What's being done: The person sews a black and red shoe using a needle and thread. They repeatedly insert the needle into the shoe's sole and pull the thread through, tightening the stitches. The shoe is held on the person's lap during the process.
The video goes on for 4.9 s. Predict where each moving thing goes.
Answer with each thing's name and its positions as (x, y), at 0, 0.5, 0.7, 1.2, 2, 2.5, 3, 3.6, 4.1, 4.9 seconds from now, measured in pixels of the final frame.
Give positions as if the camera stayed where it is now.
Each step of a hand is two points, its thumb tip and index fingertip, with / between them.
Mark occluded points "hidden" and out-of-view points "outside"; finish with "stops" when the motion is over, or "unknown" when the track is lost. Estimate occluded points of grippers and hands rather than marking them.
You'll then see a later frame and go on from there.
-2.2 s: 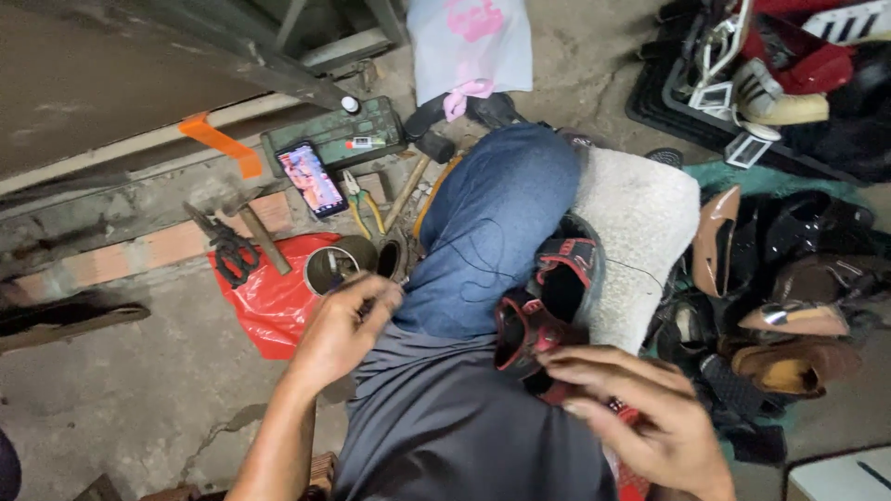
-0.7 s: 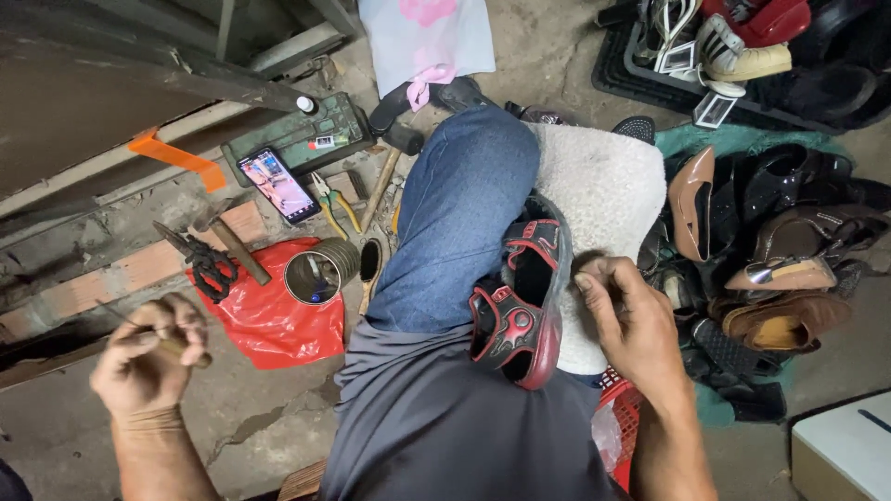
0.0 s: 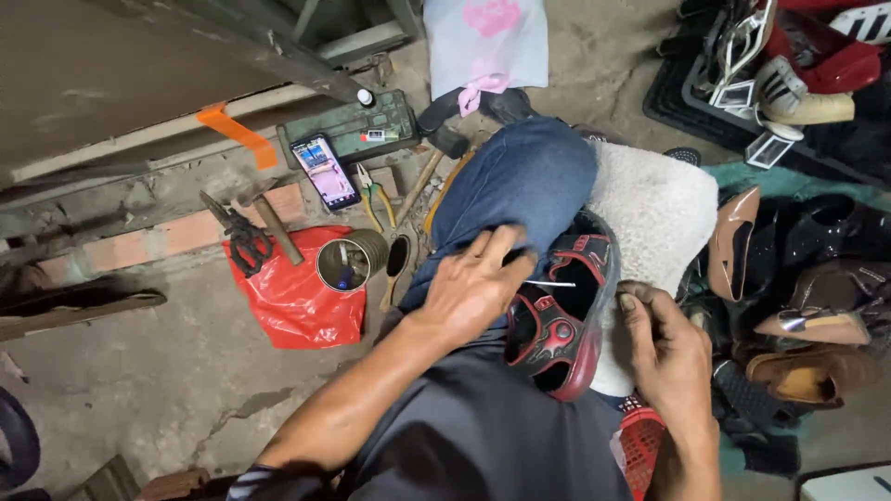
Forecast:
black and red sandal: (565, 306) (570, 309) (570, 309) (569, 312) (558, 311) (562, 308) (563, 312) (572, 311) (638, 318) (672, 326)
stitching needle with handle: (529, 283) (547, 297) (550, 298) (553, 290) (542, 290) (546, 289) (547, 288) (546, 281) (555, 270) (534, 240)
thin black thread: (615, 289) (651, 286) (656, 296) (656, 289) (616, 274) (610, 277) (610, 286) hidden hidden hidden
left hand: (507, 282)/(530, 254) (533, 295)/(566, 275) (536, 294)/(568, 277) (540, 290)/(571, 282) (524, 292)/(558, 279) (527, 293)/(564, 281) (533, 290)/(569, 280) (535, 285)/(567, 271) (548, 273)/(569, 249) (513, 275)/(534, 238)
right hand: (629, 305)/(622, 293) (711, 326)/(700, 317) (726, 335)/(711, 335) (828, 345)/(829, 368) (625, 291)/(626, 298) (614, 297)/(608, 277) (614, 300)/(606, 290) (572, 340)/(590, 319) (606, 370)/(689, 326) (656, 381)/(741, 333)

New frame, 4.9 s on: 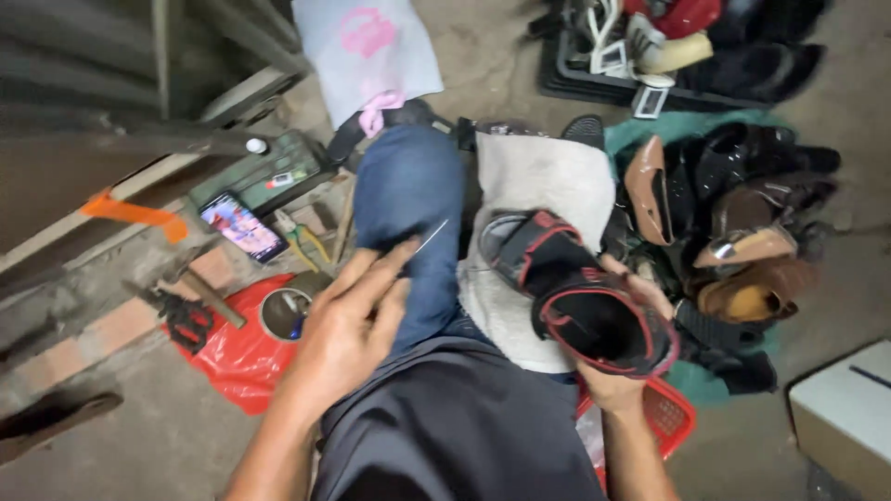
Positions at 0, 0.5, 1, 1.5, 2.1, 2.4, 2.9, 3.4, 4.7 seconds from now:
black and red sandal: (578, 292) (584, 295) (594, 289) (606, 280) (609, 281) (607, 282) (602, 280) (581, 293) (530, 300)
stitching needle with handle: (418, 248) (508, 272) (517, 246) (533, 234) (537, 233) (535, 236) (538, 236) (504, 269) (482, 236)
left hand: (405, 288)/(418, 246) (501, 287)/(526, 255) (491, 262)/(526, 238) (490, 259)/(516, 251) (498, 253)/(521, 251) (495, 265)/(521, 251) (498, 269)/(501, 274) (493, 297)/(522, 255) (481, 248)/(496, 240)
right hand: (572, 349)/(635, 282) (589, 361)/(633, 283) (600, 351)/(638, 273) (634, 335)/(641, 257) (649, 340)/(643, 257) (641, 332)/(642, 256) (624, 322)/(643, 252) (583, 348)/(617, 287) (554, 333)/(528, 294)

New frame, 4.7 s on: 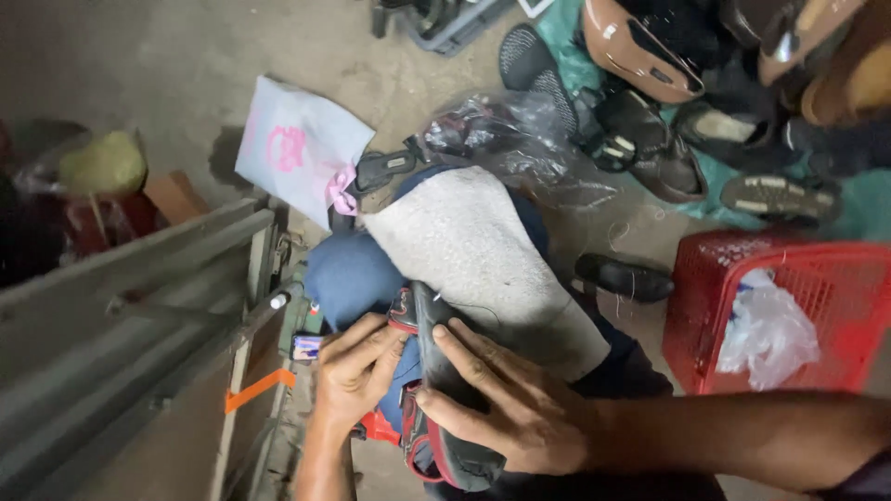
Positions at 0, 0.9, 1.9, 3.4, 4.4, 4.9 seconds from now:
black and red sandal: (443, 383) (440, 447) (450, 382) (438, 369) (411, 380) (419, 371)
stitching needle with handle: (393, 327) hidden hidden (383, 395) (369, 372) (394, 347)
thin black thread: (473, 309) hidden (436, 303) (434, 291) hidden hidden
left hand: (400, 336)/(408, 321) (408, 409)/(390, 363) (424, 351)/(400, 298) (400, 399)/(374, 392) (376, 365)/(357, 343) (388, 344)/(395, 357)
right hand: (463, 421)/(419, 397) (466, 391)/(462, 379) (443, 330)/(434, 311) (461, 315)/(446, 297) (472, 476)/(452, 382) (483, 473)/(441, 311)

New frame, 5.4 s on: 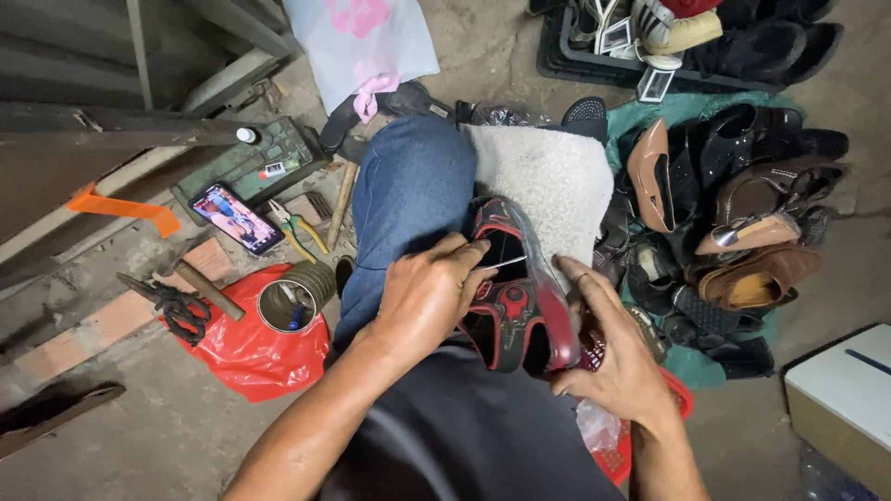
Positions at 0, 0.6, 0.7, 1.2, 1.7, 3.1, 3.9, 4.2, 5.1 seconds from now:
black and red sandal: (518, 289) (519, 289) (521, 289) (509, 301) (488, 309) (498, 306) (503, 305) (503, 307) (535, 315)
stitching needle with handle: (487, 266) (491, 249) (490, 252) (177, 362) (212, 313) (466, 300) (355, 273) (235, 289) (203, 228)
thin black thread: hidden (528, 243) (527, 242) (386, 296) (390, 281) (508, 279) (540, 297) (376, 255) (376, 255)
left hand: (492, 268)/(487, 243) (487, 240)/(485, 233) (489, 249)/(491, 243) (233, 352)/(234, 362) (249, 313)/(244, 302) (449, 302)/(487, 270) (372, 268)/(388, 234) (237, 279)/(241, 268) (229, 227)/(180, 197)
right hand: (556, 392)/(565, 262) (566, 375)/(551, 279) (574, 373)/(550, 280) (540, 404)/(548, 290) (551, 350)/(535, 313) (627, 288)/(614, 315) (574, 330)/(589, 304) (530, 341)/(539, 306) (579, 332)/(581, 320)

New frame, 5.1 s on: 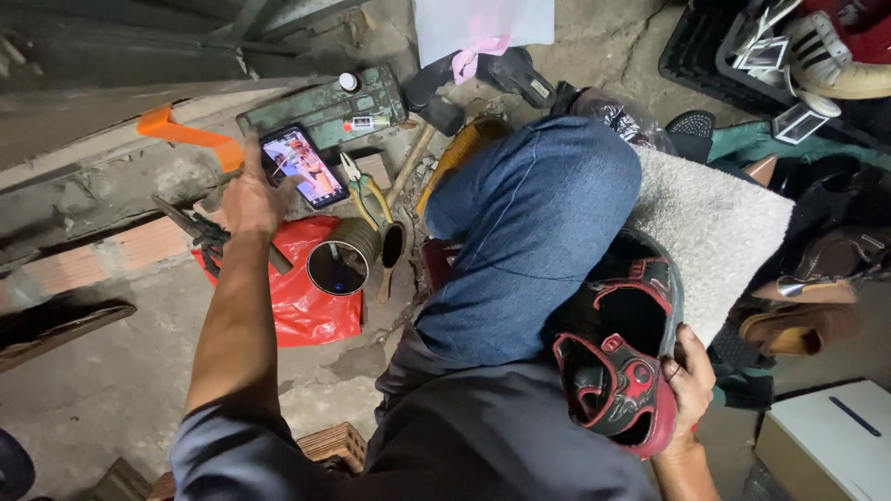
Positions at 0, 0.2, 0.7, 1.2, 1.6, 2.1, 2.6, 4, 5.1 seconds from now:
black and red sandal: (624, 345) (623, 347) (625, 346) (625, 341) (629, 342) (684, 365) (717, 369) (754, 377) (732, 378)
stitching needle with handle: (273, 173) (273, 171) (261, 167) (317, 228) (532, 301) (625, 344) (622, 315) (678, 357) (670, 337)
left hand: (300, 176)/(253, 131) (294, 169)/(259, 139) (257, 157)/(257, 135) (330, 213)/(336, 202) (549, 288)/(556, 265) (625, 340)/(636, 296) (577, 340)/(625, 311) (648, 379)/(697, 348) (644, 363)/(688, 333)
right hand: (663, 370)/(672, 361) (664, 371)/(673, 364) (673, 372)/(682, 351) (654, 364)/(672, 355) (651, 362)/(686, 350) (659, 422)/(741, 365) (717, 440)/(769, 356) (747, 431)/(801, 353) (699, 425)/(766, 340)

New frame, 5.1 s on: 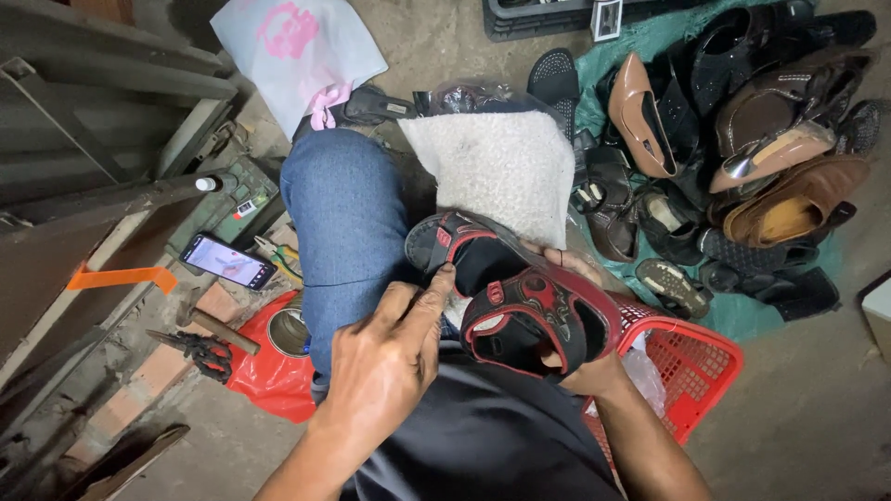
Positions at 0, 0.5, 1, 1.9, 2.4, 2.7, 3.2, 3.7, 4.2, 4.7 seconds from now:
black and red sandal: (515, 295) (510, 290) (407, 313) (388, 319) (427, 307) (416, 311) (428, 311) (419, 311) stops
stitching needle with handle: (439, 281) (443, 273) (367, 261) (367, 255) (375, 259) (366, 265) (365, 277) (364, 286) (324, 311) (320, 303)
thin black thread: (341, 283) (341, 283) hidden hidden hidden hidden (456, 248) (463, 265) (470, 282) (453, 288)
left hand: (429, 314)/(448, 270) (432, 310)/(450, 264) (368, 271)/(393, 248) (382, 265)/(362, 247) (388, 263)/(370, 252) (378, 275)/(388, 217) (405, 263)/(405, 206) (405, 291)/(347, 261) (348, 309)/(322, 317) (348, 293)/(357, 269)
right hand: (516, 354)/(555, 244) (506, 354)/(546, 260) (421, 370)/(437, 281) (525, 283)/(514, 262) (477, 294)/(468, 280) (459, 268)/(450, 250) (466, 271)/(453, 222) (450, 248)/(440, 198) (481, 289)/(458, 279) (494, 432)/(498, 403)

